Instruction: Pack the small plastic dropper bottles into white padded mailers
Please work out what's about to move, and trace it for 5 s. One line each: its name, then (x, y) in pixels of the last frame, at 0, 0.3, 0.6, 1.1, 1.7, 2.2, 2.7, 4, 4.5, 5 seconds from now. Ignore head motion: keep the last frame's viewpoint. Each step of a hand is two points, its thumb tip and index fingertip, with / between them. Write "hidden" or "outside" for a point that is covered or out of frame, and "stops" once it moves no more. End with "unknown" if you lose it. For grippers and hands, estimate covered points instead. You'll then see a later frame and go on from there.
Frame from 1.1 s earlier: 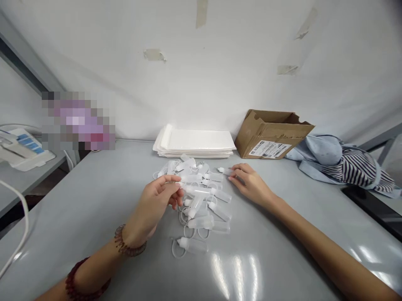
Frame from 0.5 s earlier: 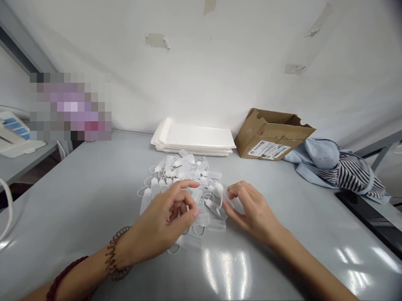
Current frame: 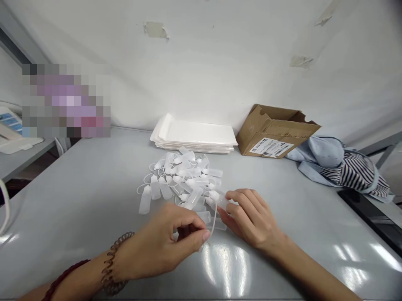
small translucent dropper bottle: (222, 201) (224, 202) (227, 197) (222, 203) (219, 206) (219, 206) (218, 205) (217, 213) (221, 208) (220, 211)
left hand: (207, 232)/(201, 249) (210, 241)/(203, 259) (203, 222)/(198, 234) (196, 204)/(200, 209) (197, 203)/(201, 208) (197, 205)/(201, 209) (195, 205)/(201, 207) (198, 214)/(207, 217) (199, 208)/(205, 213) (198, 210)/(202, 223)
right hand: (225, 206)/(228, 215) (226, 208)/(230, 217) (230, 203)/(232, 208) (230, 208)/(224, 202) (229, 212)/(223, 205) (227, 211)/(222, 204) (229, 212)/(222, 205) (236, 226)/(220, 215) (232, 212)/(224, 204) (230, 215)/(221, 207)

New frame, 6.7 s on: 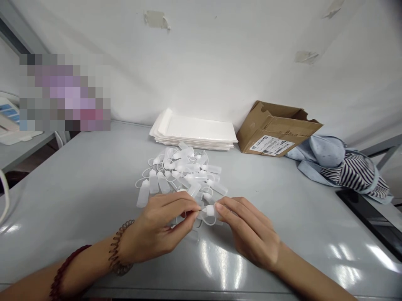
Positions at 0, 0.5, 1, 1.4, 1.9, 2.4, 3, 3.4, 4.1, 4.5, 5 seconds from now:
small translucent dropper bottle: (217, 212) (216, 210) (216, 211) (215, 204) (183, 164) hidden hidden hidden hidden hidden hidden
small translucent dropper bottle: hidden hidden hidden hidden (213, 168) (227, 171) (231, 181) (231, 184) (232, 187) (231, 187) (224, 194)
left hand: (195, 212)/(202, 215) (196, 217)/(205, 211) (196, 212)/(205, 216) (191, 205)/(196, 214) (173, 170)/(175, 164) (179, 182)/(182, 174) (196, 200)/(201, 191) (195, 201)/(197, 207) (201, 207)/(200, 212) (193, 191)/(198, 194) (195, 197)/(196, 206)
right hand: (230, 218)/(216, 209) (235, 222)/(218, 208) (226, 214)/(215, 202) (221, 213)/(214, 191) (215, 187)/(211, 177) (233, 177)/(230, 180) (233, 188)/(235, 182) (234, 191)/(232, 183) (235, 194)/(234, 186) (235, 195)/(232, 187) (231, 196)/(225, 192)

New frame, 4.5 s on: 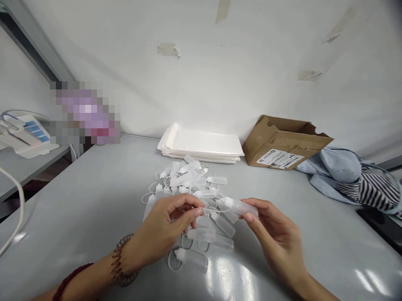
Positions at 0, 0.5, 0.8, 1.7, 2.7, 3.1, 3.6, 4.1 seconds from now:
small translucent dropper bottle: (241, 207) (233, 214) (232, 216) (232, 223) (236, 219) (236, 219) (232, 223) (231, 223)
left hand: (201, 210)/(206, 212) (203, 216)/(205, 226) (203, 217)/(205, 226) (199, 224)/(209, 227) (203, 221)/(208, 221) (202, 221)/(207, 222) (200, 225)/(206, 226) (200, 226)/(206, 228)
right hand: (245, 214)/(242, 205) (241, 217)/(235, 211) (239, 217)/(233, 214) (236, 226)/(230, 223) (240, 222)/(233, 216) (241, 221)/(234, 217) (236, 224)/(228, 220) (235, 224)/(228, 226)

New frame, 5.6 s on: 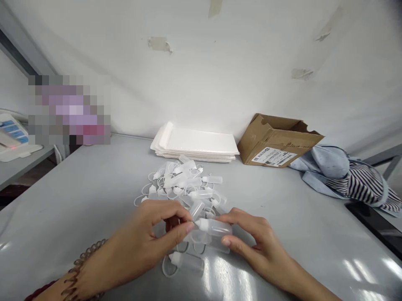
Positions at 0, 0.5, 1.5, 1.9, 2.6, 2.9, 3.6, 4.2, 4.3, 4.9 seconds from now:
small translucent dropper bottle: (214, 227) (193, 186) hidden hidden hidden hidden hidden hidden hidden hidden
small translucent dropper bottle: hidden (222, 207) (233, 209) (236, 214) (258, 221) (245, 240) (238, 248) (228, 234) stops
left hand: (191, 223)/(189, 234) (178, 196)/(175, 201) (182, 198)/(181, 191) (183, 203)/(182, 192) (199, 230)/(205, 219) (206, 241)/(211, 212) (209, 238)/(211, 248) (202, 229)/(211, 233) stops
right hand: (223, 239)/(215, 225) (221, 213)/(213, 201) (230, 212)/(223, 201) (230, 216)/(221, 203) (259, 204)/(247, 199) (235, 210)/(220, 199) (229, 219)/(212, 217) (225, 232)/(219, 230) (223, 235)/(217, 232) (222, 238)/(217, 232)

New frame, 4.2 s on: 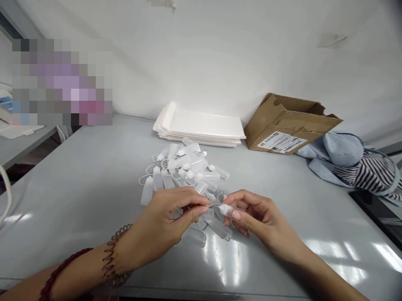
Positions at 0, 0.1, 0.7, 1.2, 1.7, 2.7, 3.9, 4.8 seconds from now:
small translucent dropper bottle: (231, 213) (229, 215) (229, 214) (228, 214) (228, 216) (229, 218) (205, 156) hidden
small translucent dropper bottle: (219, 227) (219, 227) (219, 227) (219, 227) (219, 227) (219, 227) (219, 227) (228, 252)
left hand: (206, 207)/(215, 211) (206, 209)/(216, 213) (205, 207)/(215, 211) (205, 207)/(213, 211) (201, 212)/(213, 213) (207, 216)/(216, 219) (205, 191)/(201, 162) (215, 288)/(239, 243)
right hand: (228, 211)/(222, 209) (226, 213)/(220, 211) (226, 216)/(220, 211) (224, 214)/(219, 210) (222, 215)/(219, 215) (223, 221)/(220, 217) (236, 192)/(227, 178) (228, 204)/(216, 189)

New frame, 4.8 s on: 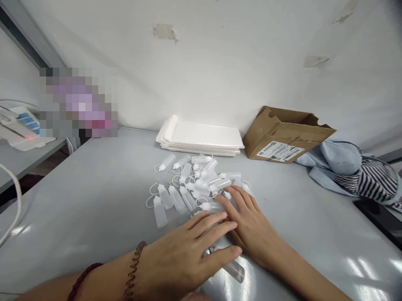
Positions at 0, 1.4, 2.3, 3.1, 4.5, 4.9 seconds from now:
small translucent dropper bottle: (230, 265) hidden (229, 229) stops
white padded mailer: (203, 135) hidden (196, 132) (230, 160) (326, 179) (332, 168)
left hand: outside/(241, 255) (212, 239)/(220, 219) unknown
right hand: (229, 213)/(216, 198) (215, 229)/(215, 206) (202, 138)/(200, 131) (228, 176)/(227, 139) (301, 180)/(294, 156) (305, 170)/(308, 148)

